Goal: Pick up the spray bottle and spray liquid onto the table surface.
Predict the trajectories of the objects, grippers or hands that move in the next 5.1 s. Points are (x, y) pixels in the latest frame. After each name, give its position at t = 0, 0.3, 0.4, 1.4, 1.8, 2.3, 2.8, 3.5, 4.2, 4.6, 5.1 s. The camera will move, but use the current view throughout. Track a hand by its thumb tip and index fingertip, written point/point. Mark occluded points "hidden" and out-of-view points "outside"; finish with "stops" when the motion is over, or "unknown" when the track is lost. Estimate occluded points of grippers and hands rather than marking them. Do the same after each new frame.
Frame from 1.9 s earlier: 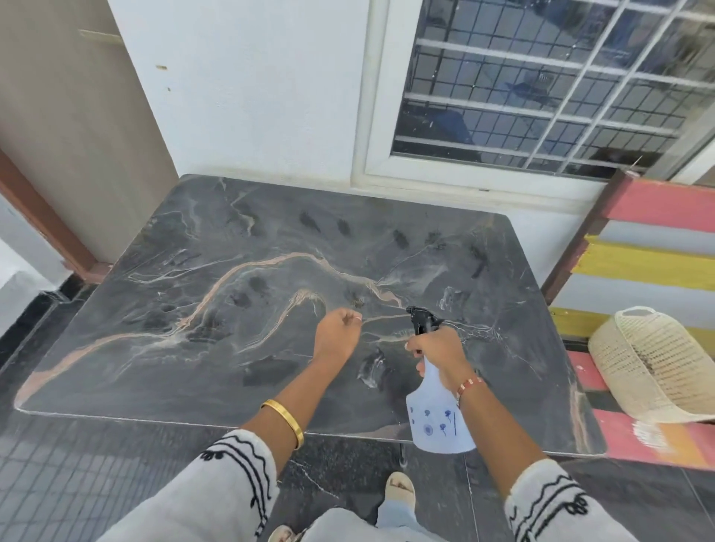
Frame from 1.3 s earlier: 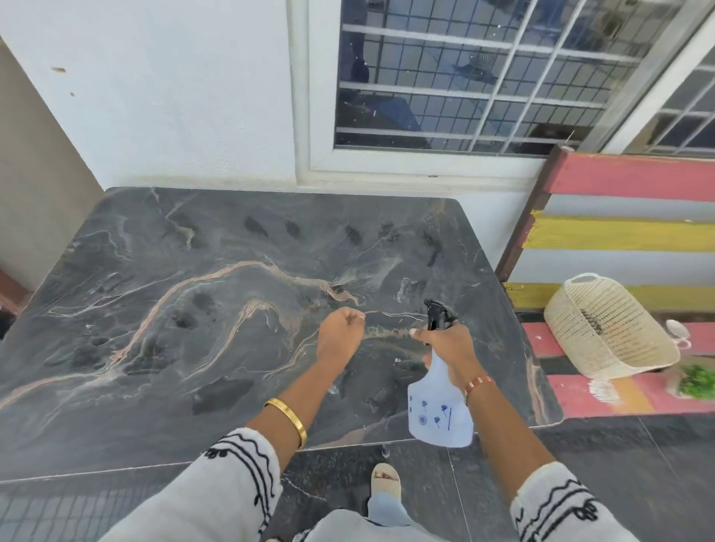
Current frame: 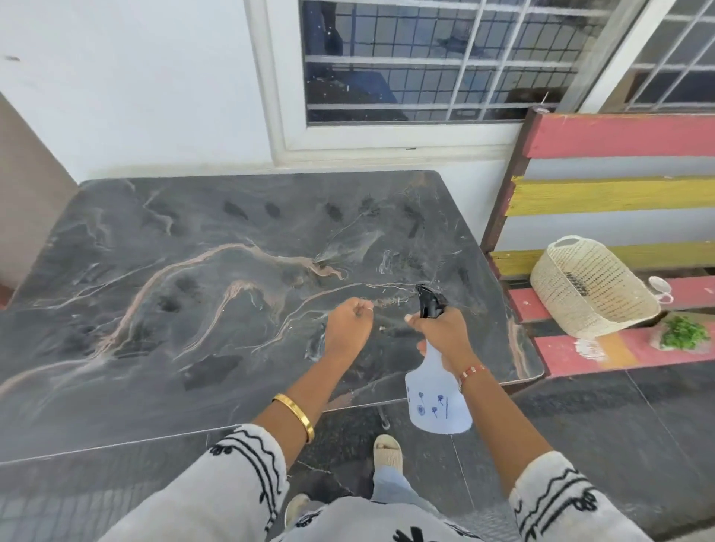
white spray bottle with black nozzle: (436, 378) (361, 403) (353, 405) (263, 423) (258, 415) (359, 418) (418, 431) (499, 438) (555, 437) (587, 426) (633, 373)
left hand: (365, 308)/(370, 309) (260, 331)/(267, 325) (244, 341)/(249, 335) (94, 482)/(99, 469) (103, 450)/(101, 437) (247, 363)/(247, 352) (305, 345)/(311, 337) (398, 344)/(397, 332) (477, 345)/(477, 337) (533, 347)/(531, 339) (603, 319)/(601, 314)
right hand: (406, 320)/(416, 325) (308, 351)/(328, 361) (295, 357)/(308, 365) (165, 440)/(191, 415) (164, 417)/(183, 405) (288, 393)/(309, 389) (366, 391)/(381, 388) (460, 374)/(489, 380) (537, 372)/(549, 380) (577, 352)/(605, 371) (656, 311)/(662, 329)

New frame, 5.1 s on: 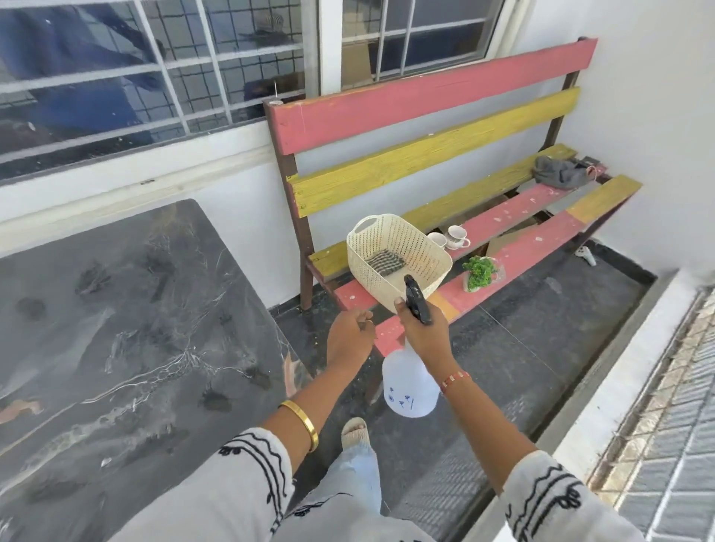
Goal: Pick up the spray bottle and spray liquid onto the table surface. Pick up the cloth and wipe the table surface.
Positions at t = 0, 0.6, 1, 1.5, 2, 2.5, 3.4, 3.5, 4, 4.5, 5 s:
white spray bottle with black nozzle: (411, 363) (426, 247) (415, 242) (409, 270) stops
black and white checkered cloth: (385, 263) (385, 263) (385, 263) (385, 263) (385, 263) (385, 263) (376, 253) (382, 241) (377, 210) (333, 256) (217, 334)
left hand: (367, 321)/(370, 313) (396, 249)/(398, 246) (388, 239)/(389, 234) (388, 249)/(395, 241) (393, 243)/(388, 245) (379, 250)/(374, 257) (385, 244)/(389, 244) (386, 238)/(382, 247) (368, 202)/(374, 209) (312, 252)/(322, 247) (206, 343)/(207, 345)
right hand: (398, 300)/(404, 320) (423, 213)/(434, 222) (414, 219)/(418, 219) (418, 256)/(412, 259) (422, 248)/(405, 250) (399, 256)/(387, 260) (392, 250)/(394, 252) (390, 243)/(396, 242) (391, 212)/(381, 211) (328, 246)/(334, 243) (218, 306)/(217, 293)

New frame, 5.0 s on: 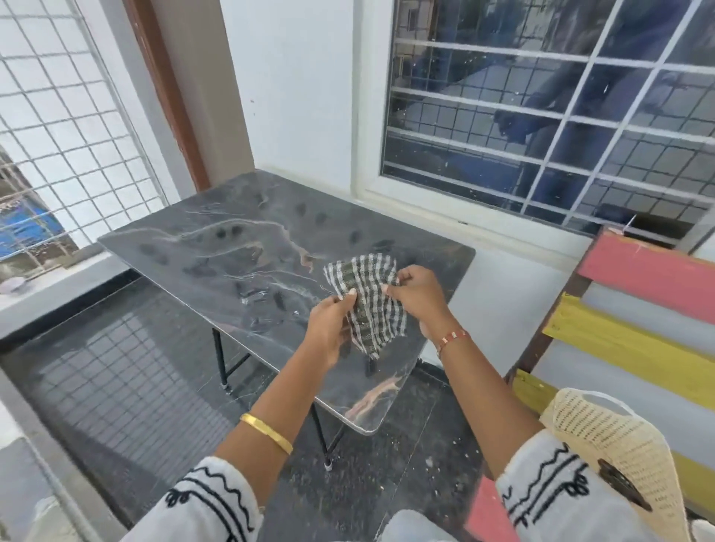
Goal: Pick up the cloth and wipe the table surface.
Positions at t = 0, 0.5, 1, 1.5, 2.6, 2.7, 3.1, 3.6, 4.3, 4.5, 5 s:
black and white checkered cloth: (368, 302) (370, 269) (388, 259) (382, 273) (421, 277) (431, 268) (411, 263) (413, 283) (454, 253) (446, 251) (363, 216)
left hand: (357, 297)/(360, 302) (350, 260)/(334, 247) (380, 254)/(377, 257) (377, 261)/(375, 266) (393, 248)/(400, 245) (390, 243)/(396, 241) (388, 239)/(393, 237) (412, 239)/(418, 236) (411, 224)/(415, 221) (399, 216)/(406, 212) (355, 190)/(363, 189)
right hand: (383, 289)/(390, 283) (370, 249)/(366, 243) (390, 240)/(391, 239) (387, 259)/(396, 270) (410, 271)/(437, 269) (421, 261)/(447, 259) (397, 257)/(418, 253) (399, 274)/(418, 275) (446, 243)/(469, 239) (438, 244)/(461, 240) (351, 209)/(368, 201)

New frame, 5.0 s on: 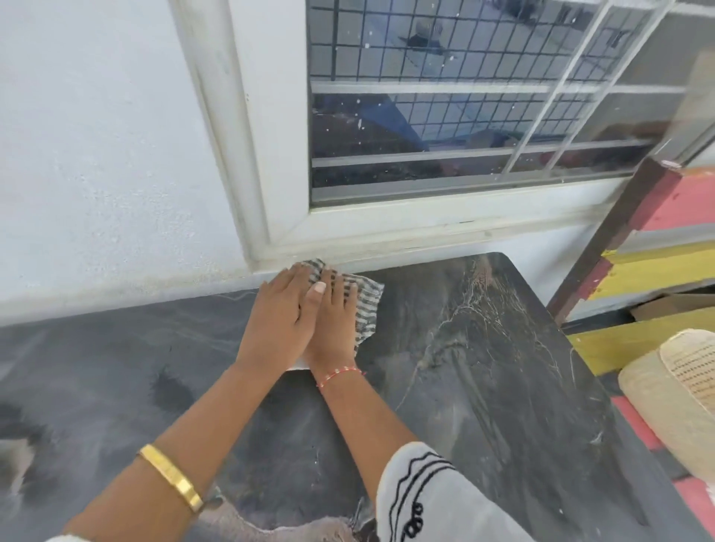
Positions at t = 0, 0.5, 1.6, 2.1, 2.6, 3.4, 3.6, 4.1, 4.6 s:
black and white checkered cloth: (335, 311) (419, 343) (366, 391) (270, 322) (79, 379) (279, 447) (310, 462) (217, 523) (60, 451)
left hand: (317, 284)/(311, 262) (378, 321)/(363, 304) (273, 360)/(273, 330) (130, 347)/(150, 314) outside/(2, 334) (77, 533)/(146, 426) (143, 528)/(177, 437) (27, 509)/(67, 434) outside
right hand: (294, 309)/(310, 269) (387, 345)/(386, 303) (325, 375)/(368, 351) (231, 307)/(272, 279) outside/(35, 333) (230, 448)/(263, 383) (260, 457)/(303, 401) (152, 522)/(224, 467) outside/(74, 400)

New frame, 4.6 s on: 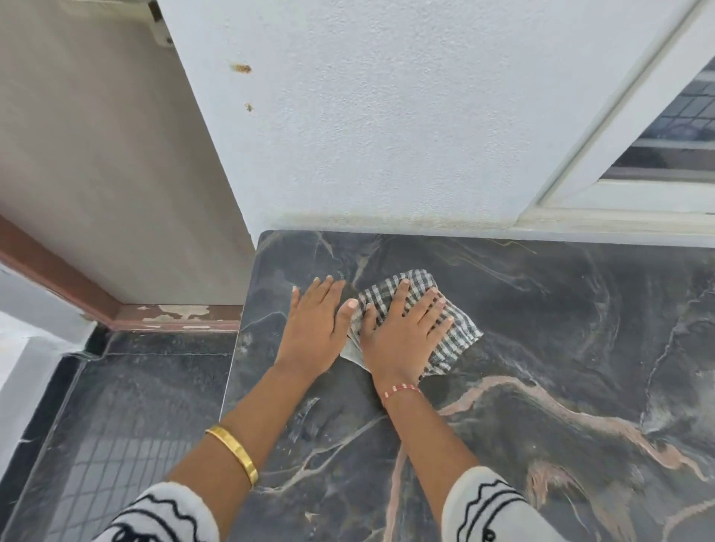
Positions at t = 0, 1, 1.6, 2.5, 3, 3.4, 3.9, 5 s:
black and white checkered cloth: (409, 324) (278, 272) (275, 280) (307, 300) (301, 384) (429, 396) (422, 464) outside
left hand: (352, 301)/(341, 278) (201, 269)/(206, 250) (221, 273)/(223, 258) (209, 296)/(221, 278) (272, 329)/(274, 305) (328, 391)/(320, 351) (296, 427)/(297, 379) outside/(177, 482)
right hand: (373, 310)/(407, 293) (242, 275)/(254, 238) (234, 282)/(249, 245) (273, 294)/(306, 262) (250, 394)/(274, 338) (395, 399)/(408, 344) (379, 443)/(425, 412) outside

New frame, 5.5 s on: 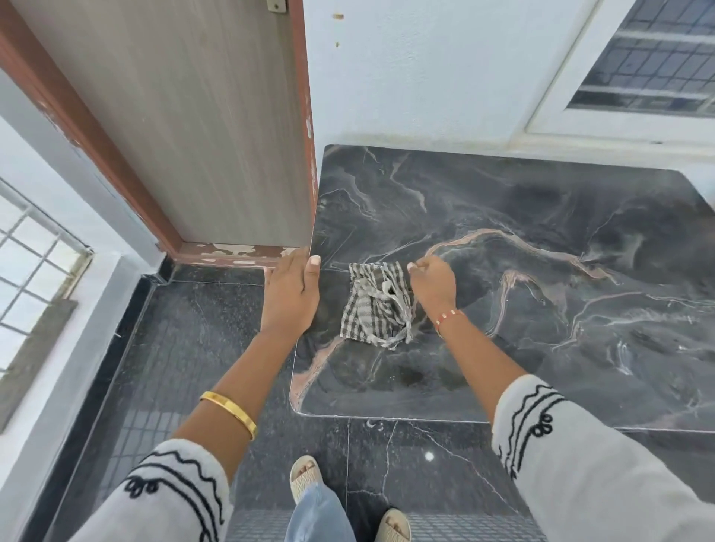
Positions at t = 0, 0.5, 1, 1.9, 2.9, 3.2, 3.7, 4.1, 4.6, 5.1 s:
black and white checkered cloth: (378, 304) (372, 300) (360, 234) (396, 337) (315, 375) (370, 398) (510, 400) (505, 389) (486, 328) (484, 255)
left hand: (313, 253)/(312, 253) (329, 266)/(323, 257) (307, 252)/(306, 243) (366, 295)/(360, 280) (311, 321)/(307, 307) (370, 343)/(362, 324) (485, 360)/(466, 334) (502, 336)/(488, 314) (498, 282)/(484, 266) (485, 232)/(467, 223)
right hand: (411, 265)/(412, 270) (365, 303)/(371, 282) (350, 239)/(360, 219) (390, 345)/(387, 325) (308, 390)/(308, 363) (365, 424)/(361, 399) (504, 397)/(507, 379) (496, 379)/(498, 354) (475, 314)/(487, 285) (480, 247)/(475, 233)

